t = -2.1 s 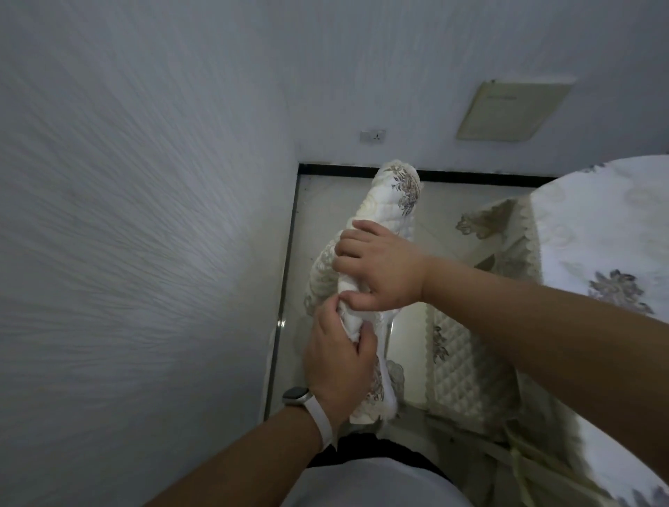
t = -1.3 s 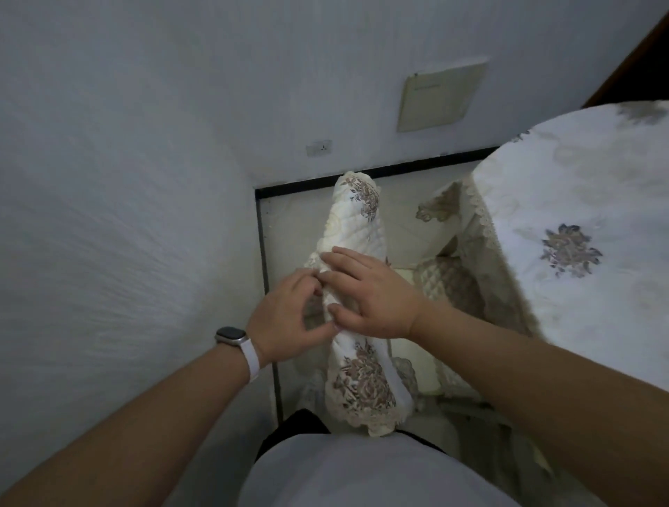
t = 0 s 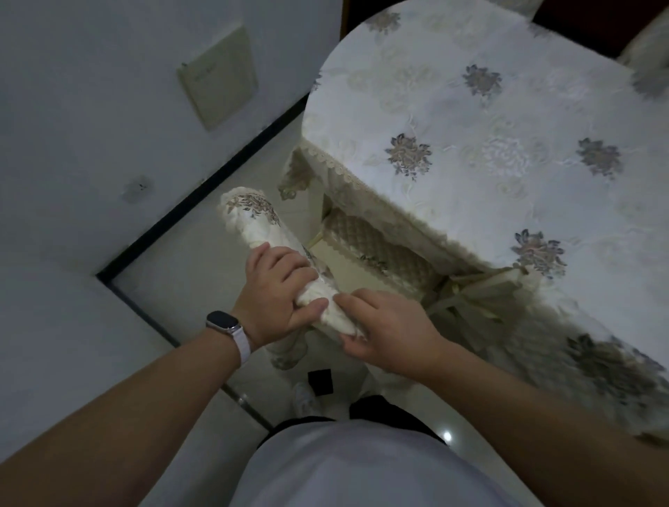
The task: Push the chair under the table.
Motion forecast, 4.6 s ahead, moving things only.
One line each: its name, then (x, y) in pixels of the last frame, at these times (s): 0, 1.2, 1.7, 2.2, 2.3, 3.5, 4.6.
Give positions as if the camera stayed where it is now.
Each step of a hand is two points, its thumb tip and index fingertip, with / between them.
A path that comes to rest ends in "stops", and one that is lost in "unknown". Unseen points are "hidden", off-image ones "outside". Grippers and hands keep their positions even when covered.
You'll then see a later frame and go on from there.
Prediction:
dining chair with cream quilted cover: (319, 287) (374, 226) (359, 219) (355, 216) (356, 216) (346, 215) (346, 215)
dining chair with floral-topped quilted cover: (575, 350) (575, 350) (575, 350) (575, 350) (575, 350) (575, 350) (635, 385)
left hand: (325, 291)/(310, 274) (383, 196)/(374, 189) (334, 172)/(332, 168) (337, 171)/(329, 165) (337, 172)/(330, 165) (457, 276)/(474, 256) (654, 380)/(644, 348)
right hand: (342, 335)/(337, 300) (407, 227)/(417, 213) (389, 223)/(411, 220) (387, 204)/(412, 214) (386, 202)/(412, 215) (513, 311)/(537, 300) outside

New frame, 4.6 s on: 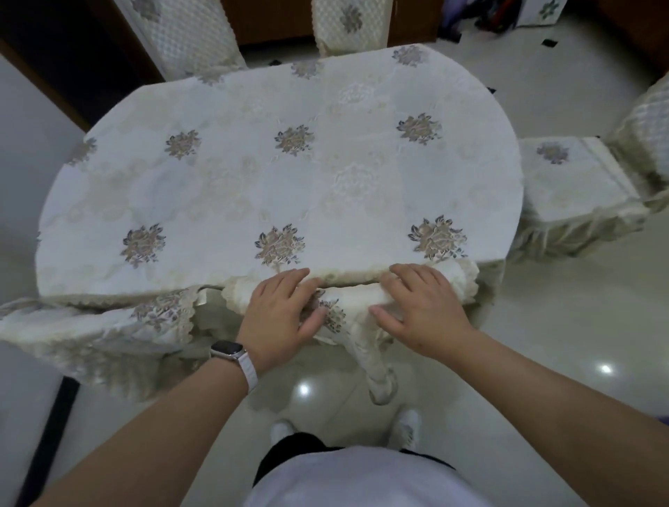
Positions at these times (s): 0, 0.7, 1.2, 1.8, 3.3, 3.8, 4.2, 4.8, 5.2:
dining chair with floral-topped quilted cover: (353, 305) (346, 307) (327, 311) (321, 310) (162, 384) hidden hidden hidden hidden
left hand: (320, 307)/(315, 284) (309, 304)/(293, 289) (292, 308)/(279, 291) (286, 311)/(272, 292) outside outside outside outside outside
right hand: (376, 305)/(389, 283) (362, 299)/(387, 285) (348, 299)/(373, 285) (343, 303)/(365, 287) (11, 369)/(17, 338) outside outside outside outside

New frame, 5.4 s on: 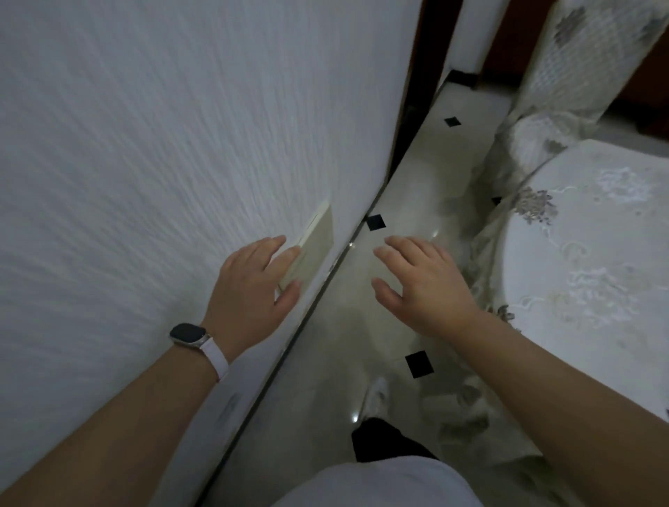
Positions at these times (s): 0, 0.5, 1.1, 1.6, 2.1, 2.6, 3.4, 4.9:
left hand: (295, 278)/(291, 250) (409, 152)/(409, 130) (464, 72)/(467, 61) (468, 33)/(472, 22) (488, 3)/outside outside outside outside
right hand: (377, 279)/(381, 252) (501, 161)/(506, 145) (511, 81)/(520, 77) (497, 30)/(508, 28) outside outside outside outside

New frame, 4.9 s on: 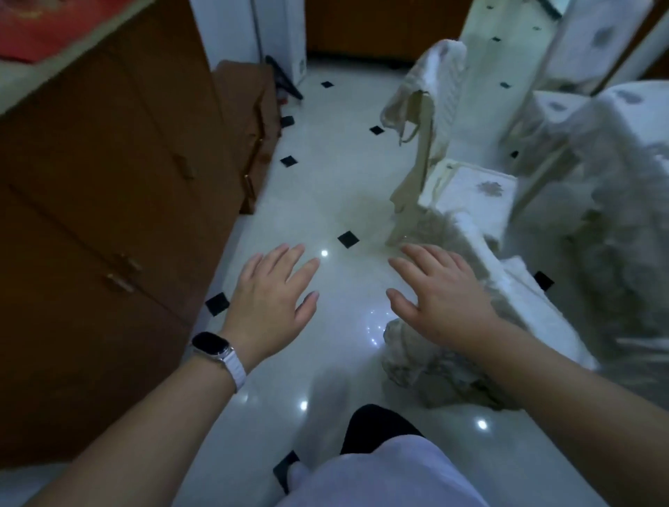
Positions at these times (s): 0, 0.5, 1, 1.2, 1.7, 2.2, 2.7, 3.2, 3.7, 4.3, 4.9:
dining chair with cream quilted cover: (486, 303) (486, 303) (486, 303) (486, 303) (486, 303) (461, 328) (480, 320) (510, 304) (554, 286) (554, 268) (568, 256)
left hand: (310, 295)/(308, 265) (404, 248)/(410, 229) (472, 251)/(484, 238) (487, 252)/(498, 242) (491, 264)/(499, 260) (486, 264)/(488, 257) (510, 248)/(504, 245) (555, 223)/(549, 222) (603, 187)/(592, 191) (615, 164)/(609, 169) (635, 146)/(625, 151)
right hand: (394, 291)/(400, 267) (488, 283)/(499, 273) (539, 308)/(556, 307) (538, 326)/(556, 331) (521, 331)/(546, 343) (523, 319)/(543, 331) (553, 303)/(567, 318) (603, 273)/(615, 293) (647, 228)/(656, 252) (648, 199)/(655, 225) (667, 179)/outside

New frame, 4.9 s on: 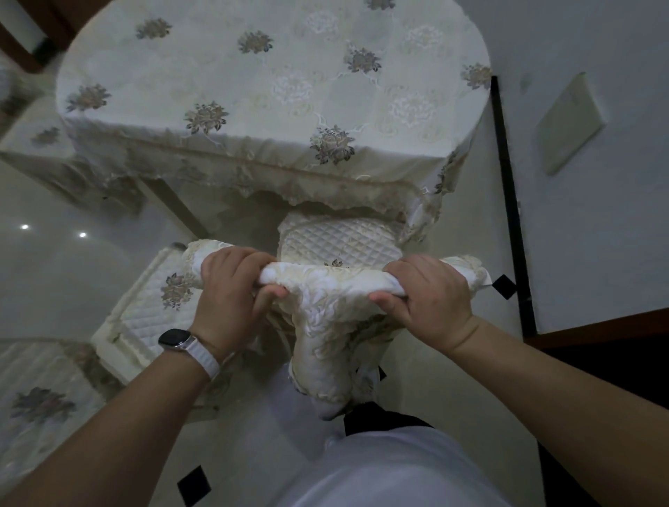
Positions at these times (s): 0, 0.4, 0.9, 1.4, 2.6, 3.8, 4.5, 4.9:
dining chair with cream quilted cover: (332, 282) (336, 272) (341, 240) (332, 205) (336, 179) (341, 194) (347, 195) (347, 195)
left hand: (284, 274)/(268, 262) (294, 263)/(280, 256) (301, 218)/(292, 213) (299, 162)/(286, 165) (299, 122)/(291, 126) (312, 143)/(303, 144) (303, 163)/(293, 151) (243, 222)/(228, 204)
right hand: (375, 284)/(393, 270) (381, 264)/(402, 256) (381, 215)/(398, 212) (364, 169)/(384, 171) (359, 134)/(380, 141) (363, 156)/(381, 157) (354, 157)/(353, 150) (295, 197)/(288, 180)

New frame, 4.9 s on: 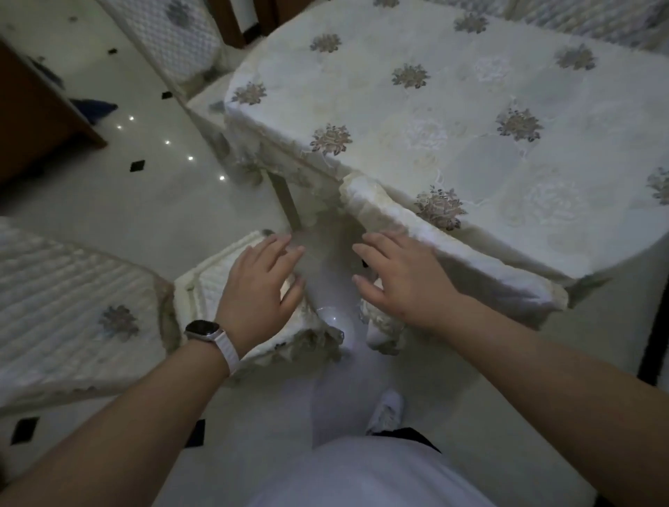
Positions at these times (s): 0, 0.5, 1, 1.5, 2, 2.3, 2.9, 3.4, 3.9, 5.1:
left hand: (299, 279)/(296, 253) outside/(26, 467) outside outside outside outside outside outside outside outside
right hand: (358, 277)/(363, 252) (98, 481)/(111, 426) outside outside outside outside outside outside outside outside

